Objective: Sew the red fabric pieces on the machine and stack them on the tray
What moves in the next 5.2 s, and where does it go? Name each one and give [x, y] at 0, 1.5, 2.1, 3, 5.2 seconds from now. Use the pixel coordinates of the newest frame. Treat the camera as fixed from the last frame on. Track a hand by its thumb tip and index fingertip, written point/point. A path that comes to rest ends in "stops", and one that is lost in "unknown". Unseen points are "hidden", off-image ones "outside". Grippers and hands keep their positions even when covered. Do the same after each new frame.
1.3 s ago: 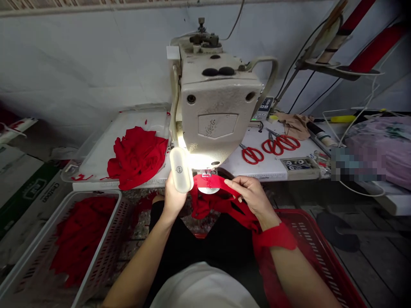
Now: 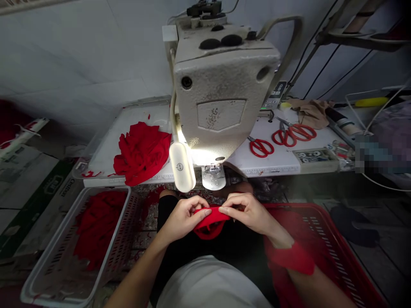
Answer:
red fabric garment piece: [211, 222] [218, 193] [204, 196] [211, 215] hidden
left hand: [210, 210]/[209, 210] [199, 172]/[200, 173] unknown
right hand: [221, 208]/[222, 215] [234, 180]/[232, 179] [203, 206]/[205, 193] [221, 201]/[220, 207] unknown

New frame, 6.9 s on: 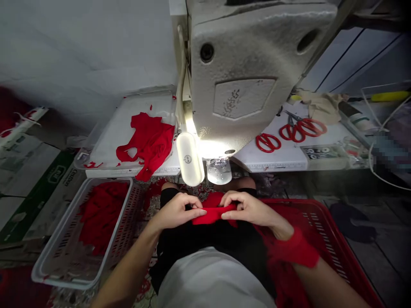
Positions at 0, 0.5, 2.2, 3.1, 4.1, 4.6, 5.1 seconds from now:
red fabric garment piece: [212, 211] [217, 212] [218, 187] [222, 214] [218, 202] [219, 197] [223, 186]
left hand: [206, 212]/[202, 216] [209, 198]/[209, 196] [206, 171]/[206, 176] [213, 207]/[214, 202] [207, 183]/[210, 187] unknown
right hand: [223, 217]/[225, 213] [230, 196]/[231, 201] [243, 175]/[242, 175] [209, 227]/[231, 235] [233, 182]/[231, 187] [238, 166]/[239, 174] [242, 173]/[244, 181]

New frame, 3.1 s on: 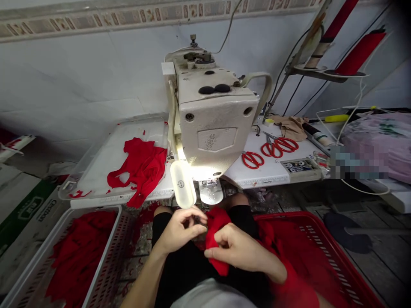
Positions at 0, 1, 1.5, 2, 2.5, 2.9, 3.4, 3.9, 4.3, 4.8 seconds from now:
red fabric garment piece: [217, 235] [212, 223] [213, 218] [216, 206] [215, 213] [228, 233] [220, 235] [212, 233] [212, 225] [212, 207]
left hand: [208, 229]/[209, 224] [200, 204]/[203, 208] unknown
right hand: [205, 251]/[227, 258] [223, 201]/[222, 206] [227, 185]/[229, 193] [231, 191]/[234, 199] [229, 209]/[237, 218] [242, 197]/[243, 200] [231, 220]/[236, 229] [219, 218]/[221, 224] [221, 203]/[223, 209] [225, 182]/[228, 189]

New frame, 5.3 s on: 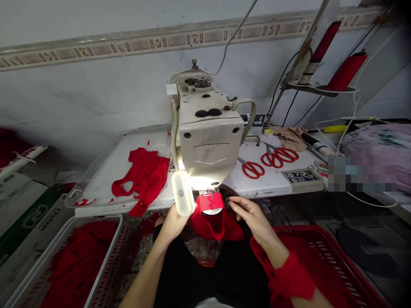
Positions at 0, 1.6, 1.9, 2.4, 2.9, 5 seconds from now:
red fabric garment piece: hidden [214, 240] [212, 235] [211, 228] [212, 214] hidden
right hand: [231, 203]/[229, 202] [221, 223]/[222, 231] [221, 212]/[221, 219] [225, 194]/[227, 201] [230, 198]/[231, 202] unknown

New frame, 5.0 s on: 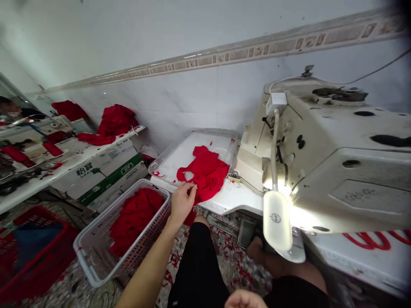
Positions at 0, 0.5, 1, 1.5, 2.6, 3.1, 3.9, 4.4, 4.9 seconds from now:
red fabric garment piece: [205, 173] [205, 174] [196, 192] [215, 276] outside [263, 294] [257, 271] [258, 276] [247, 261]
left hand: [195, 187]/[198, 189] [180, 177]/[184, 176] [186, 178]/[182, 182] [219, 222]/[216, 230] outside [269, 279]/[276, 277] [253, 269]/[261, 249] [259, 272]/[258, 254] [250, 239]/[250, 235]

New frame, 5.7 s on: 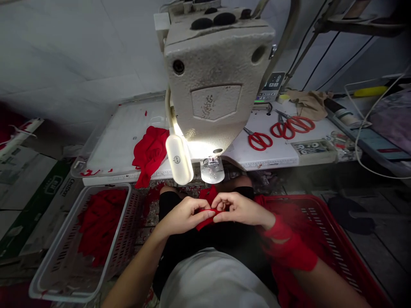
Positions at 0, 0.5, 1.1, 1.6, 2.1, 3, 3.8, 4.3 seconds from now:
red fabric garment piece: [207, 208] [209, 209] [210, 198] [216, 188] [210, 185] [223, 222] [213, 202] [213, 198]
left hand: [214, 213]/[206, 221] [203, 199]/[207, 191] [203, 179]/[202, 185] unknown
right hand: [216, 217]/[216, 210] [217, 192]/[220, 200] [225, 177]/[226, 184] [232, 161]/[233, 169] [236, 175]/[232, 177] [211, 236]/[233, 240] [225, 182]/[224, 188] [229, 167]/[230, 174]

